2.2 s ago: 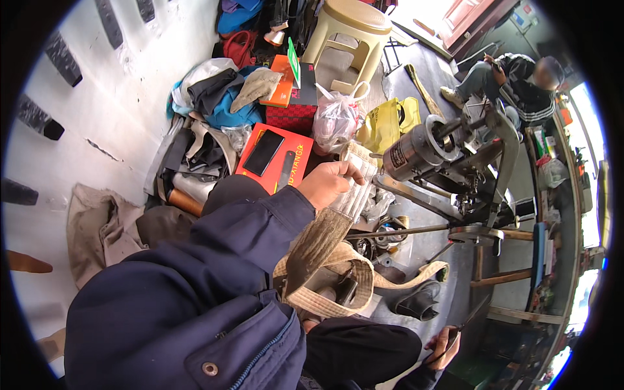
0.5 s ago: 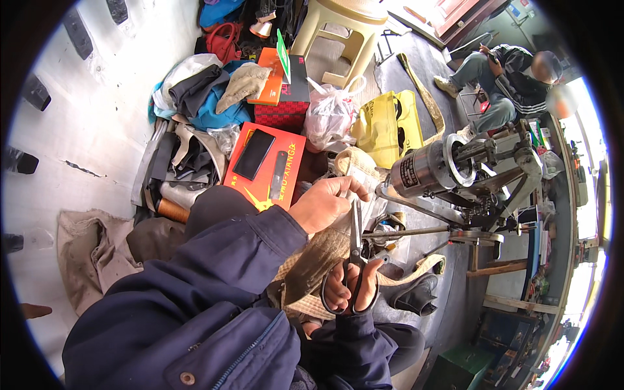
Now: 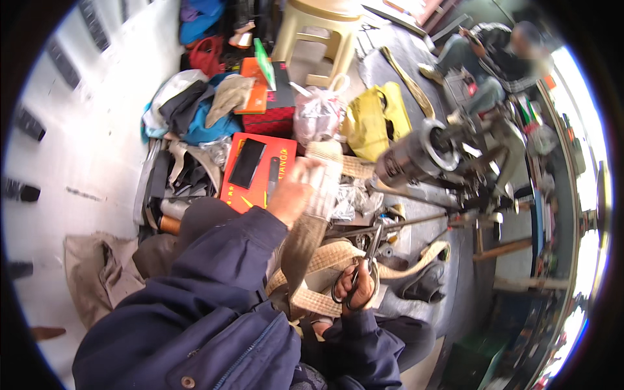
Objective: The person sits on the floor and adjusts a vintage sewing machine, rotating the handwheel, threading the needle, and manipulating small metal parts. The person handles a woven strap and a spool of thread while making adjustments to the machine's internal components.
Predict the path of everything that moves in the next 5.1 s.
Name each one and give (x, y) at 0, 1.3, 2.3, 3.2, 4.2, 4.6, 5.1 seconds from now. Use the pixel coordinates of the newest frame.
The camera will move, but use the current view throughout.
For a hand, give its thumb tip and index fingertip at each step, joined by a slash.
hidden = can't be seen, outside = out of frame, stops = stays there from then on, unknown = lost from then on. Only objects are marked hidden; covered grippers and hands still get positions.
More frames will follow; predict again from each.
beige woven strap: (310, 224) (272, 215) (320, 265) stops
large black-handled scissors: (369, 261) (362, 240) hidden hidden hidden hidden hidden
left hand: (312, 190)/(321, 167) (280, 183)/(278, 190) (260, 140)/(265, 142) (270, 144)/(275, 147) stops
right hand: (368, 262)/(348, 273) (369, 237)/(375, 232) (390, 217)/(387, 202) (413, 204)/(412, 194) (411, 204)/(414, 196) (415, 205)/(416, 195) (406, 205)/(416, 194)

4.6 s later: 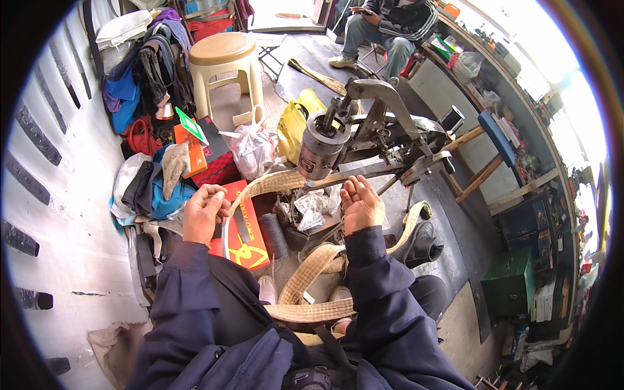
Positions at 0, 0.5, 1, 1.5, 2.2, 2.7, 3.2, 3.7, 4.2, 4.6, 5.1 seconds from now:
beige woven strap: (306, 271) (306, 271) (306, 271) (306, 271) (306, 271) (306, 271) (306, 271) (329, 254) (331, 253) (335, 249) (337, 247)
left hand: (219, 192)/(223, 192) (220, 193)/(224, 194) (223, 192)/(227, 194) (221, 193)/(225, 195) (214, 201)/(213, 200) (230, 199)/(228, 195) (275, 246)/(270, 243) (324, 268)/(318, 241) (323, 266)/(323, 244) (340, 283)/(344, 277) (330, 276)/(334, 270)
right hand: (361, 184)/(360, 176) (353, 189)/(360, 175) (325, 175)/(330, 165) (439, 268)/(435, 273) (342, 363)/(342, 364) (351, 387)/(349, 387) (344, 370)/(343, 370) (356, 372)/(354, 372) (379, 297)/(377, 296) (338, 269)/(341, 270) (333, 273)/(333, 273)

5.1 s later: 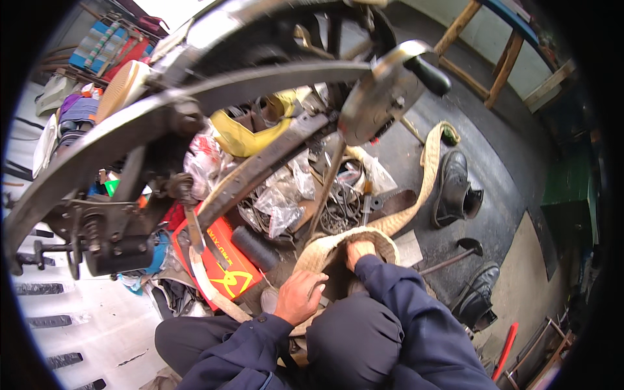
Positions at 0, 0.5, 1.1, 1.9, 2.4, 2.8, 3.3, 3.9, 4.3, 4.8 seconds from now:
beige woven strap: (314, 253) (340, 244) (347, 262) (290, 292) stops
small ring-handled steel scissors: hidden (376, 257) (474, 275) (347, 304) (312, 326) (282, 258) (234, 234) (225, 233) (217, 225) (224, 202)
left hand: (320, 287)/(323, 278) (324, 272)/(313, 243) (322, 311)/(331, 284) (347, 332)/(357, 315) (310, 323)/(319, 324) (172, 260)/(179, 260) (214, 237)/(209, 211) (168, 244)/(164, 236) (190, 257)/(186, 255) (210, 244)/(199, 228)
right hand: (350, 255)/(351, 253) (390, 240)/(388, 244) (480, 264)/(486, 246) (346, 281)/(336, 274) (322, 317)/(292, 311) (270, 260)/(267, 255) (225, 238)/(220, 218) (213, 238)/(203, 223) (209, 232)/(202, 220) (211, 219)/(217, 207)

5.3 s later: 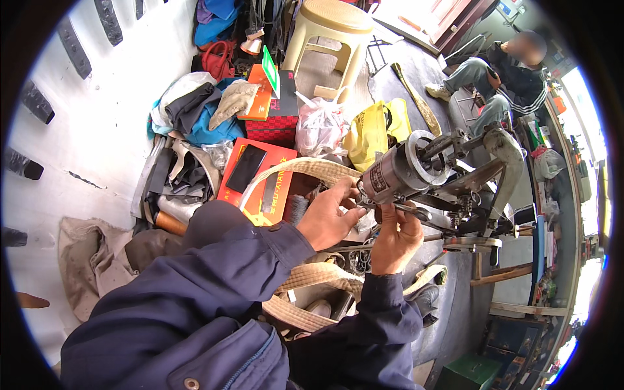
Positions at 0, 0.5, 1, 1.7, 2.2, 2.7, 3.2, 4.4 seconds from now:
small ring-handled steel scissors: (407, 209) (414, 221) (393, 244) (387, 253) (398, 217) (431, 252) (413, 350) hidden
small metal bobbin: hidden (353, 192) (370, 251) (366, 248) hidden hidden hidden hidden
left hand: (362, 212)/(360, 192) (358, 201)/(359, 187) (367, 260)/(380, 241) (360, 239)/(381, 242) (354, 236)/(365, 245) (350, 227)/(358, 235) (349, 264)/(347, 266) (407, 277)/(405, 279)
right hand: (385, 204)/(390, 203) (401, 213)/(398, 209) (385, 246)/(377, 252) (369, 256)/(375, 252) (387, 213)/(395, 213) (425, 249)/(422, 250) (420, 345)/(422, 343) (445, 329)/(450, 320)

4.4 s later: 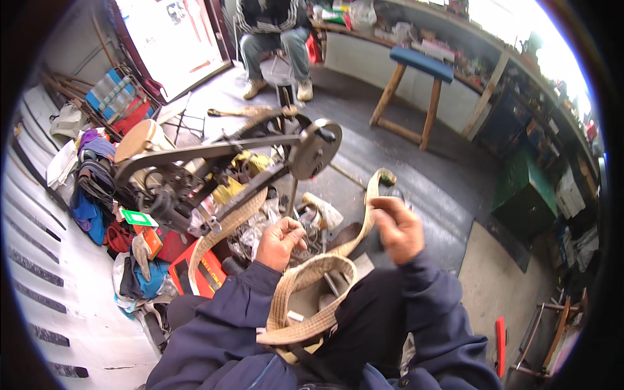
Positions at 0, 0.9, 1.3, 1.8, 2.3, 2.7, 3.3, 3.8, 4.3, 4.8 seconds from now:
length of thin thread: hidden (338, 246) (329, 258) (341, 233) (353, 220) (328, 233) (347, 236) (305, 252) (225, 277) (275, 260)
left hand: (300, 229)/(302, 232) (226, 293)/(232, 292) (255, 288)/(258, 288) (282, 270)/(286, 265) (261, 261)/(268, 262) (316, 239)/(318, 232) (166, 290)/(178, 292) (141, 305)/(156, 304) (212, 277)/(220, 279) (198, 273)/(203, 271)
right hand: (379, 219)/(375, 208) (337, 244)/(338, 244) (331, 253)/(334, 256) (345, 228)/(345, 232) (353, 213)/(356, 217) (337, 220)/(338, 226) (370, 222)/(372, 226) (374, 221)/(380, 226) (236, 276)/(238, 279) (280, 255)/(282, 255)

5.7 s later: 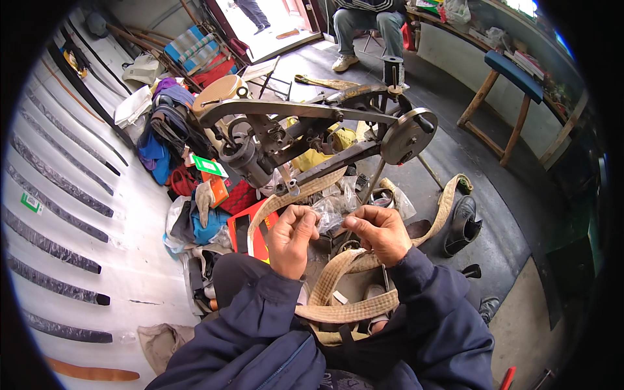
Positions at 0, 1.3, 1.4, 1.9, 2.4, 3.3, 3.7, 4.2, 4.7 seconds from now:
small metal bobbin: hidden (339, 216) (343, 211) (361, 201) hidden hidden (347, 224) (353, 221) (376, 204)
length of thin thread: (334, 228) (362, 208) (367, 204) (390, 188) (391, 184) hidden hidden hidden hidden
left hand: (313, 215)/(318, 219) (358, 209)/(362, 205) (363, 205)/(366, 201) (384, 196)/(387, 191) (358, 137)/(358, 132) (373, 198)/(383, 204) (322, 188)/(356, 189) (327, 186)/(360, 185) (373, 212)/(370, 199)
right hand: (349, 221)/(345, 227) (365, 209)/(362, 213) (370, 205)/(368, 208) (394, 193)/(392, 202) (398, 188)/(396, 194) (402, 192)/(402, 190) (366, 219)/(365, 214) (359, 225)/(360, 221) (385, 204)/(384, 204)

